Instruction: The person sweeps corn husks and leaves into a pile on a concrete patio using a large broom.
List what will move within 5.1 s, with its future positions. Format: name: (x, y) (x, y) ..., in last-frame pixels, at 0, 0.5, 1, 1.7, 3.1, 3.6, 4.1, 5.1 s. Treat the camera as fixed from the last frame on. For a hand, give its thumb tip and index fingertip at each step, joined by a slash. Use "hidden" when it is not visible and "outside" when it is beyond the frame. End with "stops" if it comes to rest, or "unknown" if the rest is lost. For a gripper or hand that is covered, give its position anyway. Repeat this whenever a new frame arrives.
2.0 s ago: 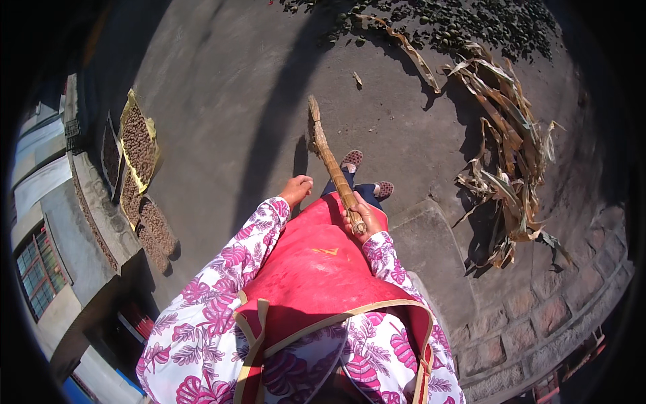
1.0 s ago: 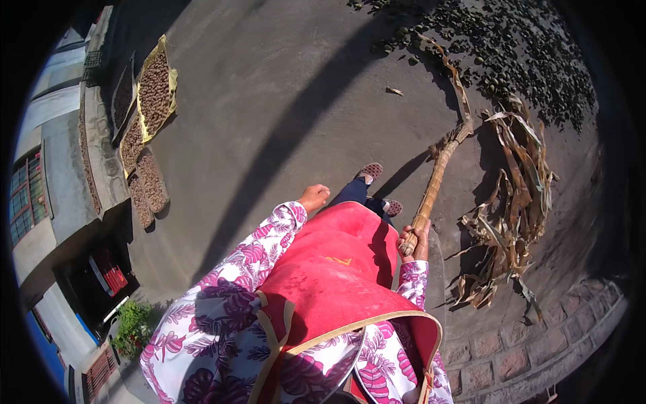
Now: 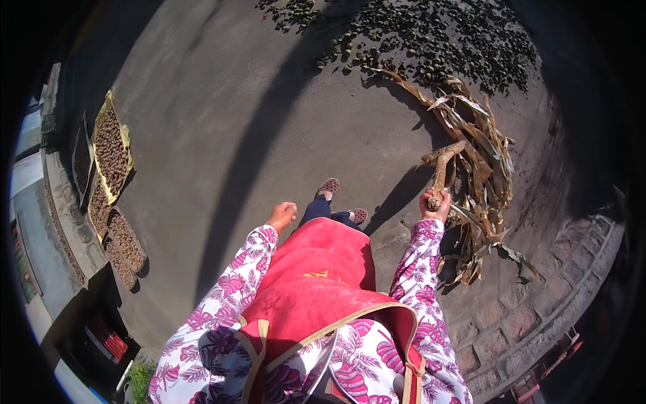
short straw broom with wrapped handle: (442, 162) (426, 132) (508, 162) (506, 147) (555, 206) (561, 205) (502, 195) (509, 272)
pile of dried corn husks and leaves: (476, 172) (502, 188) (533, 188) (545, 191) (571, 204) (585, 199) (532, 168) (532, 168)
left hand: (295, 208)/(296, 206) (373, 144)/(376, 147) (403, 164)/(397, 164) (448, 115)/(442, 117) (522, 116)/(516, 115) (534, 119)/(529, 118) (545, 127)/(540, 124) (550, 158)/(547, 156)
right hand: (443, 192)/(436, 189) (438, 174)/(428, 174) (512, 187)/(509, 186) (500, 172)/(494, 171) (551, 208)/(548, 204) (550, 211)/(543, 210) (504, 186)/(501, 183) (509, 266)/(506, 265)

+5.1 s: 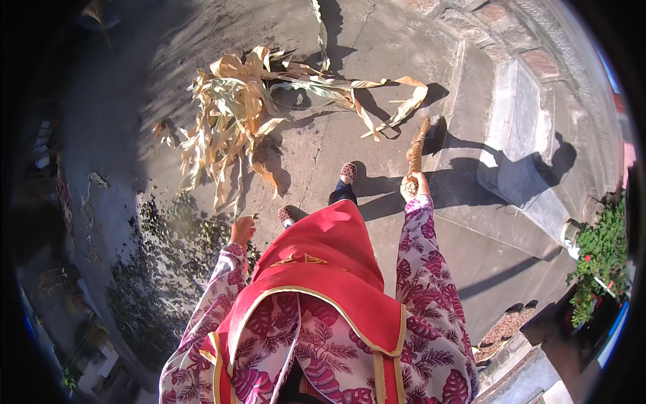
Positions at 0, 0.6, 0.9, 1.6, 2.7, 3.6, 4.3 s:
short straw broom with wrapped handle: (416, 151) (289, 53) (340, 39) (321, 9) (286, 12) (252, 59) (150, 62)
pile of dried corn husks and leaves: (234, 116) (225, 114) (224, 116) (224, 116) (224, 116) (224, 116) (162, 100)
left hand: (251, 219)/(254, 222) (285, 188)/(286, 187) (268, 163)/(270, 164) (310, 89)/(312, 93) (289, 98)/(294, 102) (286, 43)/(289, 48) (323, 63)/(325, 65)
right hand: (414, 171)/(413, 172) (327, 91)/(320, 86) (376, 82)/(371, 79) (349, 19)/(346, 23) (293, 14)/(298, 18) (268, 20)/(262, 36) (172, 47)/(170, 51)

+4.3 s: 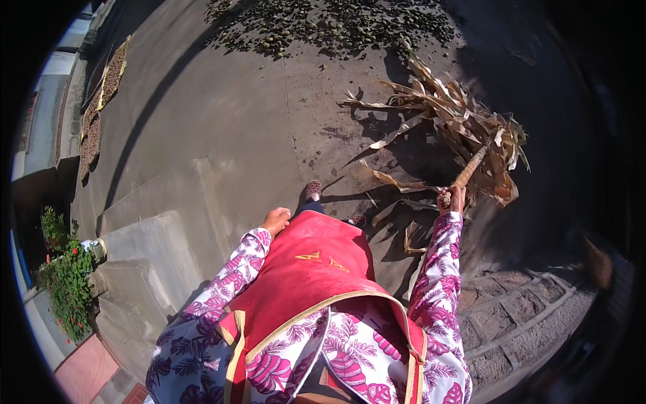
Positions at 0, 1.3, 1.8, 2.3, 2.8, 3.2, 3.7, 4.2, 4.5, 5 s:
short straw broom with wrapped handle: (471, 167) (361, 113) (251, 134) (400, 89) (284, 106) (196, 155) (266, 104) (191, 117) (190, 121) (237, 78)
pile of dried corn husks and leaves: (464, 136) (428, 107) (428, 107) (451, 110) (458, 117) stops
left hand: (287, 212)/(289, 213) (249, 193)/(251, 195) (251, 193)/(253, 194) (271, 160)/(274, 162) (245, 180)/(248, 182) (221, 211)/(225, 213) (208, 192)/(212, 194) (195, 180)/(198, 182) (176, 135)/(182, 136) (163, 100)/(174, 100)
right hand: (451, 186)/(455, 183) (352, 145)/(356, 142) (273, 142)/(274, 141) (415, 110)/(408, 112) (307, 136)/(307, 136) (213, 159)/(216, 158) (278, 113)/(278, 115) (209, 121)/(213, 119) (204, 122)/(208, 121) (236, 94)/(236, 97)

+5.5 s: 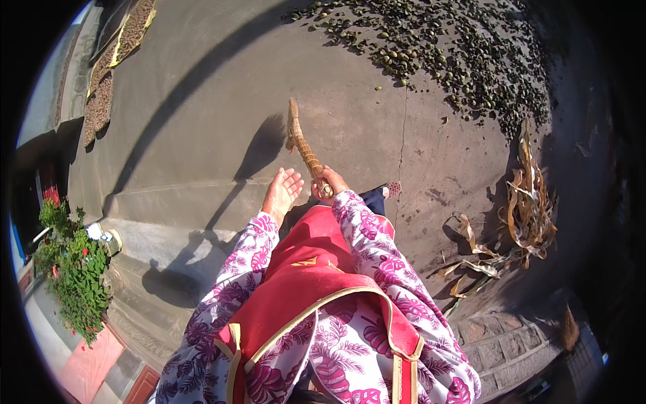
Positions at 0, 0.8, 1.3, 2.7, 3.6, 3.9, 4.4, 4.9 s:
short straw broom with wrapped handle: (301, 143) (492, 184) (501, 206) (538, 263) (512, 283) (554, 273) (503, 321) (513, 304)
pile of dried corn husks and leaves: (525, 212) (525, 212) (525, 212) (544, 241) (553, 257) (547, 236) (535, 209) (535, 209)
left hand: (281, 169)/(294, 172) (408, 157)/(407, 162) (459, 157)/(455, 161) (537, 213)/(529, 210) (549, 214)/(544, 209) (548, 229)/(543, 224) (541, 257)/(537, 252) (548, 242)/(544, 239)
right hand: (322, 175)/(324, 168) (473, 212)/(475, 207) (489, 229)/(486, 226) (513, 272)/(509, 272) (514, 272)/(509, 273) (544, 277)/(539, 272) (499, 321)/(492, 320) (514, 299)/(510, 299)

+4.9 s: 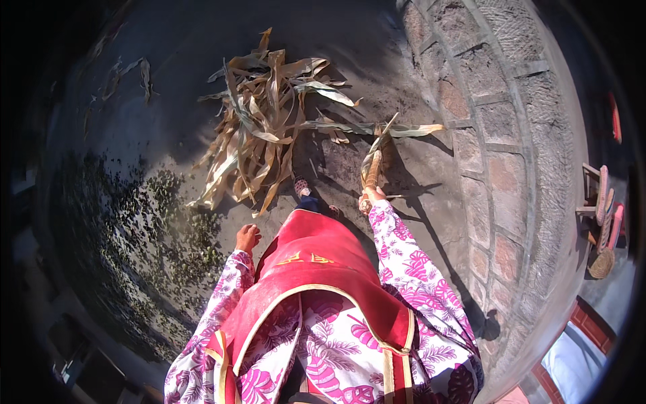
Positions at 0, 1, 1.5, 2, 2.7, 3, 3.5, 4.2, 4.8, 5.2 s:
short straw broom with wrapped handle: (373, 172) (402, 74) (323, 43) (386, 26) outside outside outside outside outside outside
pile of dried corn husks and leaves: (257, 123) (257, 123) (257, 123) (257, 123) (237, 93) (232, 72) stops
left hand: (255, 225)/(257, 225) (265, 166)/(267, 167) (308, 118)/(307, 121) (293, 106)/(295, 109) (265, 74)/(267, 78) (286, 40)/(287, 44) (310, 1)/(311, 5) outside outside unknown
right hand: (364, 189)/(368, 187) (400, 93)/(401, 95) (341, 58)/(339, 58) (405, 51)/(403, 50) (334, 6)/(333, 9) outside outside outside outside outside

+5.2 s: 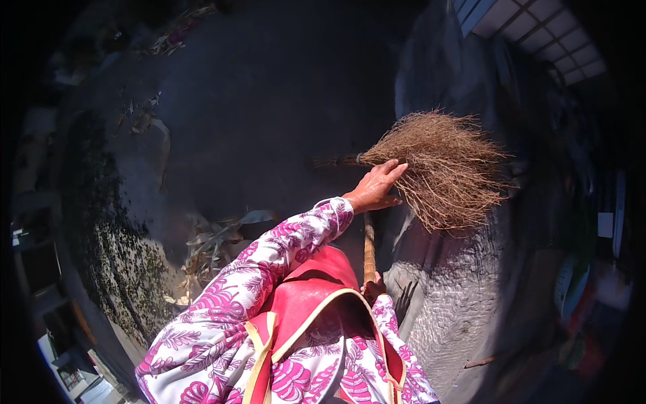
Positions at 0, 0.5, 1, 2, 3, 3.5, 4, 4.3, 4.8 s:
short straw broom with wrapped handle: (369, 247) (363, 254) (359, 247) (291, 183) (328, 140) (313, 125) (329, 145) (304, 118) outside
large bushy twig broom: (434, 167) (435, 169) (391, 120) (159, 110) (160, 153) (187, 149) (196, 147) (183, 133) (203, 78)
left hand: (397, 199)/(405, 164) (425, 177)/(432, 172) (336, 117)/(335, 112) (162, 137)/(162, 132) (184, 187)/(183, 180) (204, 177)/(201, 174) (198, 161)/(196, 156) (186, 151)/(186, 145) (194, 112)/(198, 106)
right hand: (367, 283)/(374, 270) (366, 281)/(376, 268) (357, 274)/(368, 260) (300, 211)/(310, 203) (335, 148)/(336, 150) (338, 135)/(335, 132) (346, 159)/(343, 155) (323, 155)/(324, 140) (339, 136)/(362, 71)

